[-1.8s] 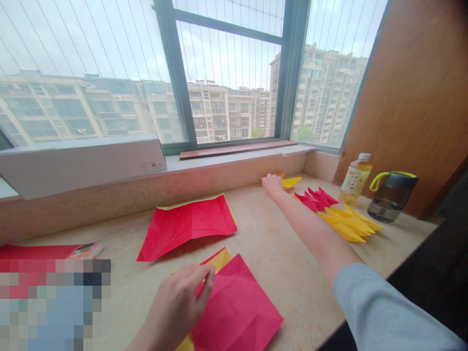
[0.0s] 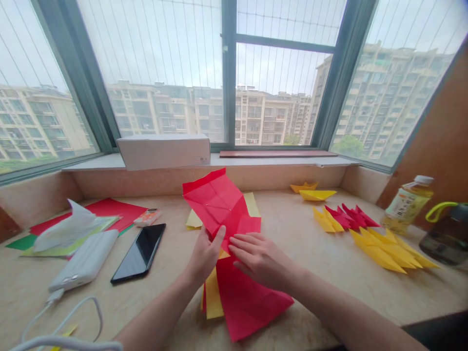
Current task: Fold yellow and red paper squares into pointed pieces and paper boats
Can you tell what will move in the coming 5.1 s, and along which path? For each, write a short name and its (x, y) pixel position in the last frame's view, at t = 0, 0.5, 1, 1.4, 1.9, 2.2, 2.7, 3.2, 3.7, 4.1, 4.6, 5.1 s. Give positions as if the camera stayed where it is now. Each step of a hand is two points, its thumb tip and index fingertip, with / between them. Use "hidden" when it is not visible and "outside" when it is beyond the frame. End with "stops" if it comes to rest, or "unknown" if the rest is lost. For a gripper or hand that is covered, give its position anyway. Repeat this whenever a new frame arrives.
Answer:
red creased paper sheet: (221, 206) (188, 193) (191, 195) (194, 197) (200, 199) (205, 203) (197, 196) (232, 202) (243, 223) (251, 211) (262, 198) (265, 193)
pinkish-red paper square: (250, 300) (250, 300) (243, 301) (243, 287) (243, 295) (243, 296) (246, 276) outside outside outside outside outside
left hand: (226, 226)/(225, 219) (197, 207)/(183, 196) unknown
right hand: (235, 265)/(226, 253) (262, 222)/(256, 211) (249, 298)/(232, 269) (247, 256)/(237, 243) (254, 260)/(250, 250) (258, 264)/(249, 253) (257, 243)/(248, 235) (269, 213)/(269, 202) (270, 214)/(271, 208) (274, 208)/(275, 202) (281, 205)/(284, 200) (282, 204)/(285, 200)

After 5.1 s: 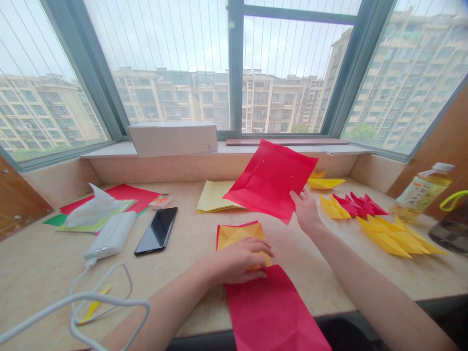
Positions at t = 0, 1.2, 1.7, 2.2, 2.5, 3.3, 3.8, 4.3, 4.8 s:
red creased paper sheet: (272, 180) (253, 221) (254, 215) (249, 215) (249, 212) (253, 214) (252, 217) (248, 224) (244, 242)
pinkish-red paper square: (271, 312) (256, 250) stops
left hand: (268, 280)/(270, 276) (221, 199)/(238, 203) (234, 208)/(230, 196) (231, 206)/(229, 197) (230, 204)/(230, 198) (238, 211)/(236, 204) (240, 217)/(242, 202) (244, 222)/(250, 208) (247, 235)/(257, 228)
right hand: (289, 191)/(292, 187) (279, 210)/(277, 210) (284, 191)/(277, 186) (282, 198)/(273, 190) (283, 197)/(283, 182) (272, 204)/(270, 198) (276, 206)/(269, 192) (266, 220)/(254, 210) (259, 227)/(249, 220)

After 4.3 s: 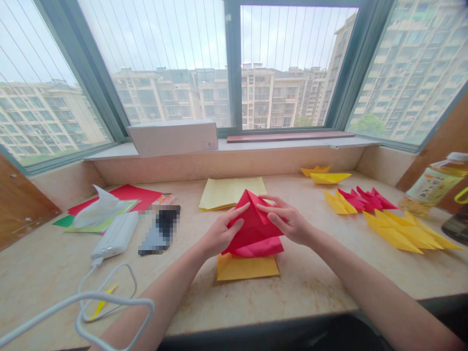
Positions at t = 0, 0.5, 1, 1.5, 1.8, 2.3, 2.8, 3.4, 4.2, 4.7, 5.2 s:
red creased paper sheet: (250, 221) (247, 240) (246, 208) (264, 208) (262, 209) (248, 203) (250, 201) (251, 203) (252, 199) (248, 206) (241, 203)
left hand: (246, 219)/(252, 205) (249, 233)/(260, 226) (240, 209)/(236, 191) (254, 229)/(249, 198) (232, 207)/(245, 201) (247, 209)/(248, 212) (249, 212)/(252, 207) (248, 213)/(254, 209) (250, 213)/(249, 206) (250, 216)/(247, 213) (247, 213)/(245, 212)
right hand: (268, 217)/(255, 207) (262, 224)/(251, 217) (270, 203)/(273, 184) (269, 205)/(275, 181) (270, 211)/(270, 183) (262, 216)/(263, 209) (266, 213)/(273, 221) (265, 212)/(271, 219) (265, 211)/(268, 190) (262, 219)/(259, 205) (256, 228)/(247, 208)

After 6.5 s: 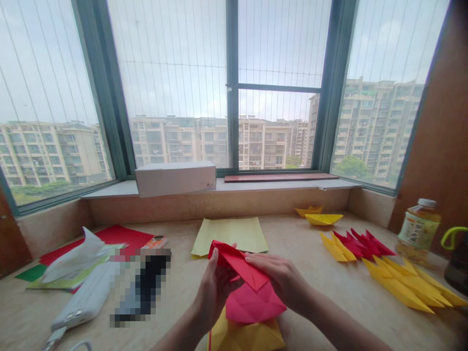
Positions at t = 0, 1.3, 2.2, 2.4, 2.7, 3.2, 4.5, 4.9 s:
red creased paper sheet: (239, 263) (240, 245) (235, 244) (236, 248) (226, 247) (232, 241) (250, 252) (247, 252)
left hand: (224, 249)/(238, 248) (243, 259)/(246, 255) (236, 259)/(239, 253) (236, 261)/(239, 255) (237, 261)/(243, 259) (236, 257)/(228, 237) (236, 272)/(250, 259) (236, 270)/(247, 258)
right hand: (260, 274)/(245, 262) (273, 256)/(265, 256) (274, 243)/(273, 242) (272, 247)/(270, 243) (271, 253)/(270, 250) (274, 247)/(271, 243) (275, 251)/(268, 246) (274, 249)/(274, 228)

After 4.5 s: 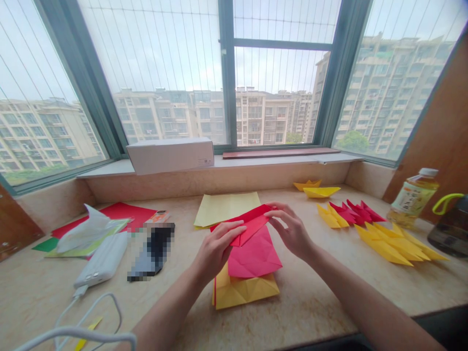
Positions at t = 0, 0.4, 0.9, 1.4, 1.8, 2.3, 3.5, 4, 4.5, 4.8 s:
red creased paper sheet: (247, 221) (245, 222) (244, 233) (242, 238) (240, 238) (242, 235) (243, 235) (250, 212) (249, 207) (248, 207)
left hand: (235, 238)/(247, 227) (234, 237)/(245, 227) (236, 228)/(240, 225) (237, 226)/(237, 228) (235, 224)/(235, 226) (242, 230)/(242, 230) (243, 235)/(247, 231) (233, 224)/(229, 221) (216, 217)/(225, 212) (221, 216)/(223, 219)
right hand: (272, 220)/(265, 216) (270, 218)/(270, 200) (272, 218)/(268, 214) (269, 218)/(267, 216) (281, 230)/(263, 218) (270, 220)/(271, 218) (268, 223)/(268, 225) (278, 210)/(278, 213) (270, 217)/(270, 222) (271, 216)/(271, 220)

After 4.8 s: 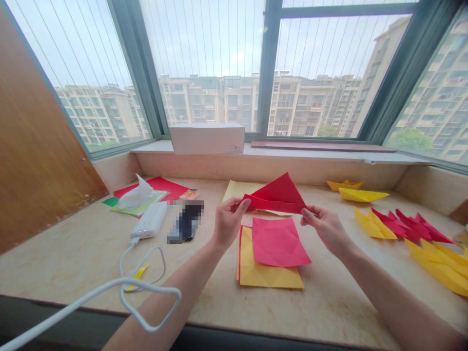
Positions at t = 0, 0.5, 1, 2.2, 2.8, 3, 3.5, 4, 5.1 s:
red creased paper sheet: (278, 196) (277, 197) (276, 195) (273, 202) (270, 203) (267, 206) (268, 215) (268, 217) (281, 228)
left hand: (252, 200)/(251, 203) (248, 197)/(244, 194) (257, 211)/(253, 198) (278, 225)/(282, 228) (274, 221)/(282, 228) (275, 224)/(280, 229) (282, 241)/(285, 236) (272, 220)/(259, 196) (280, 236)/(279, 208)
right hand: (301, 209)/(299, 213) (301, 209)/(299, 213) (304, 206)/(300, 211) (287, 227)/(282, 212) (282, 234)/(273, 224) (282, 236)/(272, 227) (287, 233)/(277, 230) (289, 237)/(278, 230) (290, 216)/(288, 217)

